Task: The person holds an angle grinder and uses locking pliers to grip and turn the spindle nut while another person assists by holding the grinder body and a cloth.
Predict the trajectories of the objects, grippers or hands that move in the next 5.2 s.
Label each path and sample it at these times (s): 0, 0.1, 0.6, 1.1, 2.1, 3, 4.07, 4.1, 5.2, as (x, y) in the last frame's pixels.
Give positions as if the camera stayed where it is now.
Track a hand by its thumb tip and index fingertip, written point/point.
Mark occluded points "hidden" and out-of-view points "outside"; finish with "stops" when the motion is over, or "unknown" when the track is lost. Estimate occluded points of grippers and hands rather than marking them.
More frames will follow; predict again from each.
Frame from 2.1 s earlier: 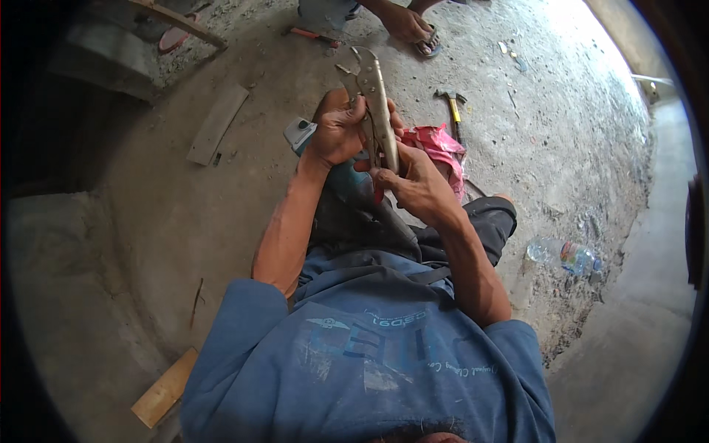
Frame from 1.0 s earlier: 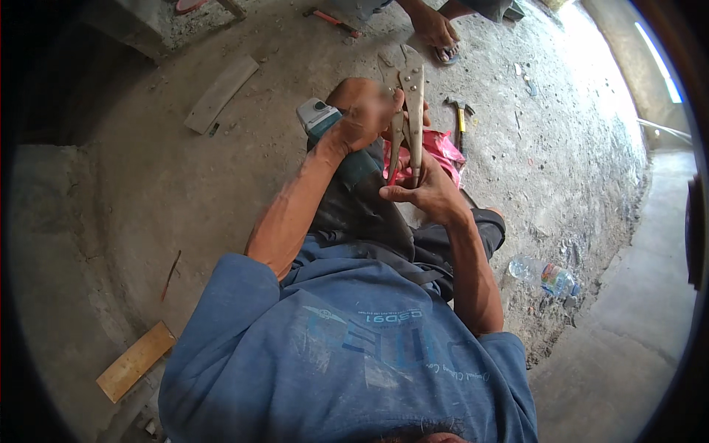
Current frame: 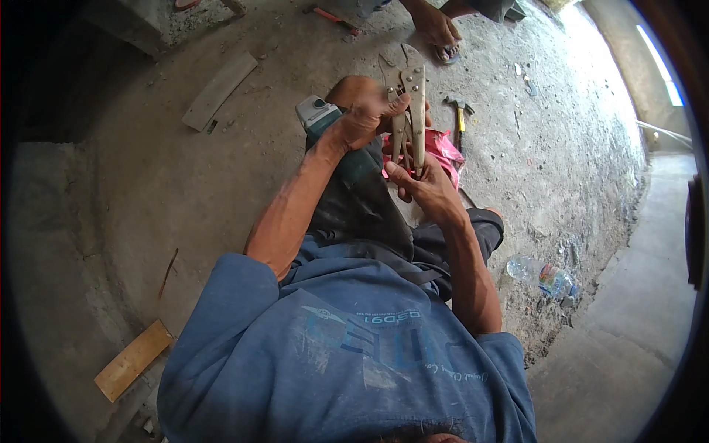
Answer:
metal locking pliers: (411, 113) (409, 114) (412, 114) (411, 112) (428, 126) (400, 123) (396, 120) (395, 120) (389, 114)
teal angle grinder: (351, 162) (351, 162) (351, 162) (351, 162) (349, 156) (348, 148) (358, 151) stops
left hand: (406, 93)/(423, 105) (405, 93)/(422, 104) (409, 94)/(423, 107) (406, 90)/(427, 104) (352, 129)/(312, 97) (340, 133)/(345, 109) (324, 104)/(353, 103) (324, 104)/(353, 102) (326, 103)/(363, 102)
right hand: (389, 161)/(393, 169) (394, 156)/(392, 170) (406, 151)/(391, 168) (419, 133)/(387, 137) (425, 150)/(407, 148) (405, 167)/(408, 154) (399, 158)/(407, 159) (399, 158)/(406, 159) (390, 150)/(411, 158)

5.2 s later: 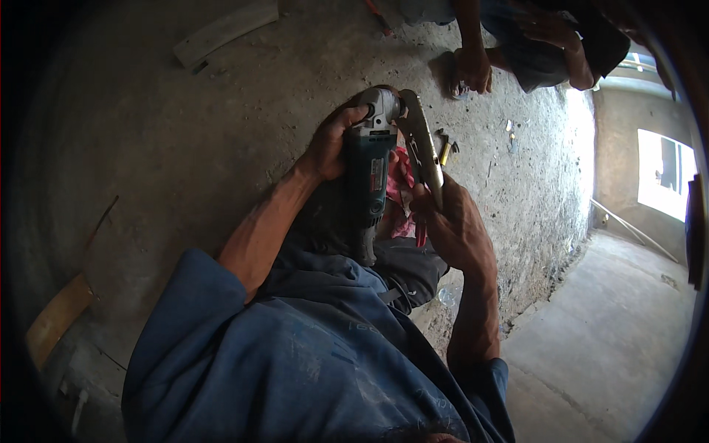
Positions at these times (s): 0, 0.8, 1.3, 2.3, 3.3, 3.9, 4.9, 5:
metal locking pliers: (423, 148) (405, 154) (405, 159) (401, 152) (403, 156) stops
left hand: (361, 105)/(391, 118) (339, 102)/(384, 123) (338, 108)/(381, 126) (332, 100)/(382, 125) (340, 106)/(386, 127) (345, 106)/(390, 130) stops
right hand: (416, 186)/(422, 195) (397, 206)/(412, 176) (397, 205)/(410, 180) (388, 203)/(402, 174) (392, 202)/(396, 193) stops

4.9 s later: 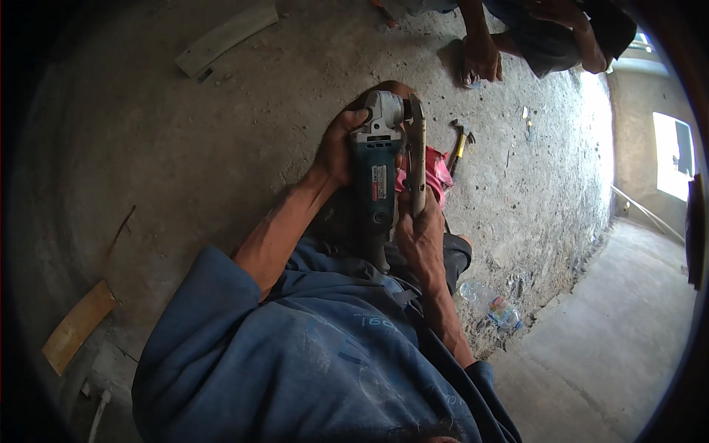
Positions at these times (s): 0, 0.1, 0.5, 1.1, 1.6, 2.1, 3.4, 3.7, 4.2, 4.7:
metal locking pliers: (417, 154) (417, 154) (420, 153) (426, 156) (423, 160) (428, 167) (431, 168) (436, 165) stops
teal angle grinder: (377, 173) (378, 173) (379, 173) (378, 174) (380, 176) (384, 182) (383, 178) (386, 176) stops
left hand: (352, 107)/(400, 123) (353, 107)/(402, 124) (354, 108)/(401, 123) (358, 111)/(401, 127) (366, 115)/(403, 128) (367, 118)/(410, 135) (367, 116)/(410, 133) (370, 114)/(411, 132) (377, 120)/(415, 135) (381, 118)/(418, 137)
right hand: (405, 201)/(408, 192) (405, 201)/(408, 193) (407, 203)/(407, 196) (417, 206)/(419, 211) (409, 206)/(411, 204) (404, 209)/(408, 210) (420, 231)/(417, 227) (418, 221)/(416, 221) (420, 212)/(415, 221) (419, 212)/(419, 213)

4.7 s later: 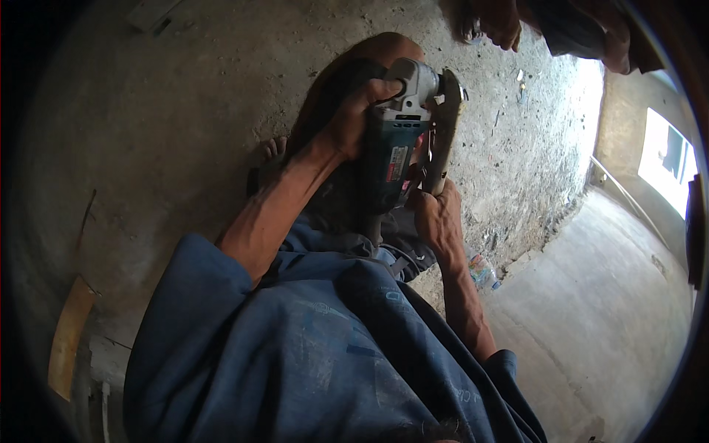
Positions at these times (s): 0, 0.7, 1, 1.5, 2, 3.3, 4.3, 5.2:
metal locking pliers: (443, 134) (467, 139) (470, 138) (467, 137) (471, 140) (453, 132) (478, 132) (448, 127)
teal angle grinder: (394, 151) (410, 154) (409, 155) (410, 155) (411, 155) (398, 146) (417, 144) (385, 144)
left hand: (389, 83)/(429, 108) (425, 88)/(439, 102) (429, 87)/(444, 105) (431, 86)/(443, 105) (435, 87)/(443, 104) (405, 82)/(428, 98) (433, 80)/(442, 97) (377, 70)/(422, 95)
right hand: (418, 187)/(415, 184) (430, 195)/(427, 190) (433, 188)/(423, 192) (429, 192)/(426, 192) (432, 191)/(424, 201) (437, 187)/(424, 189) (460, 171)/(444, 180) (439, 165)/(426, 193)

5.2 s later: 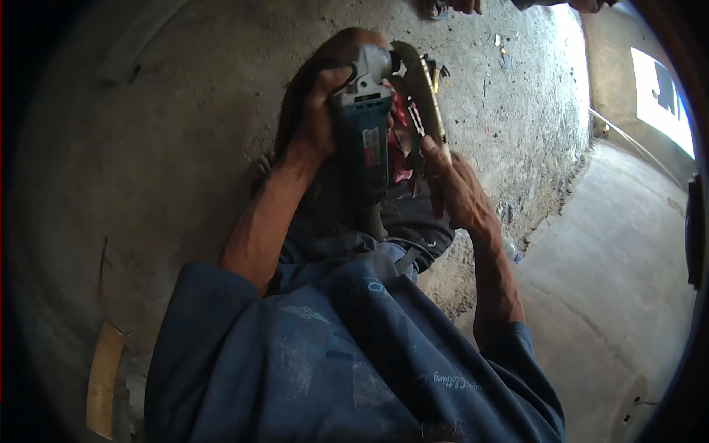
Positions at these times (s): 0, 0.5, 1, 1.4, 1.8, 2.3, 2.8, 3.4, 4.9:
metal locking pliers: (423, 105) (396, 114) (390, 114) (388, 114) (386, 116) (387, 115) (396, 120) (424, 107) (396, 114)
teal angle grinder: (364, 137) (350, 140) (348, 142) (347, 141) (348, 142) (351, 143) stops
left hand: (336, 67)/(391, 81) (309, 74)/(373, 86) (303, 75)/(370, 86) (305, 77)/(367, 84) (300, 76)/(367, 85) (308, 74)/(371, 89) (307, 77)/(370, 83) (311, 72)/(373, 81) (322, 73)/(376, 87)
right hand: (422, 146)/(419, 178) (399, 181)/(402, 170) (397, 181)/(403, 166) (392, 183)/(402, 157) (389, 175)/(399, 157) (390, 178)/(392, 166) (395, 187)/(400, 181) (425, 158)/(432, 190) (389, 169)/(392, 165)

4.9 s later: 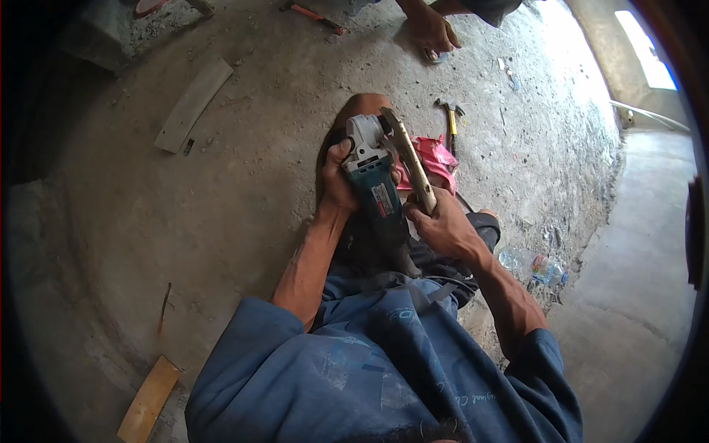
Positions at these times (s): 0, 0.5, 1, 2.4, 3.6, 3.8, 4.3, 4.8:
metal locking pliers: (410, 162) (430, 155) (493, 183) (500, 272) (411, 151) (404, 145) (396, 138) (389, 145)
teal angle grinder: (377, 192) (389, 190) (424, 233) (460, 295) (380, 182) (373, 179) (359, 174) (355, 176)
left hand: (340, 139)/(387, 142) (359, 138)/(397, 144) (461, 251)/(445, 185) (504, 343)/(504, 278) (345, 130)/(388, 130) (328, 122)/(375, 122) (313, 124)/(366, 122) (309, 127)/(363, 125)
right hand: (412, 210)/(415, 207) (427, 210)/(424, 207) (452, 244)/(444, 212) (454, 255)/(452, 253) (417, 204)/(407, 189) (413, 189)/(410, 187) (406, 171)/(419, 200) (395, 179)/(407, 193)

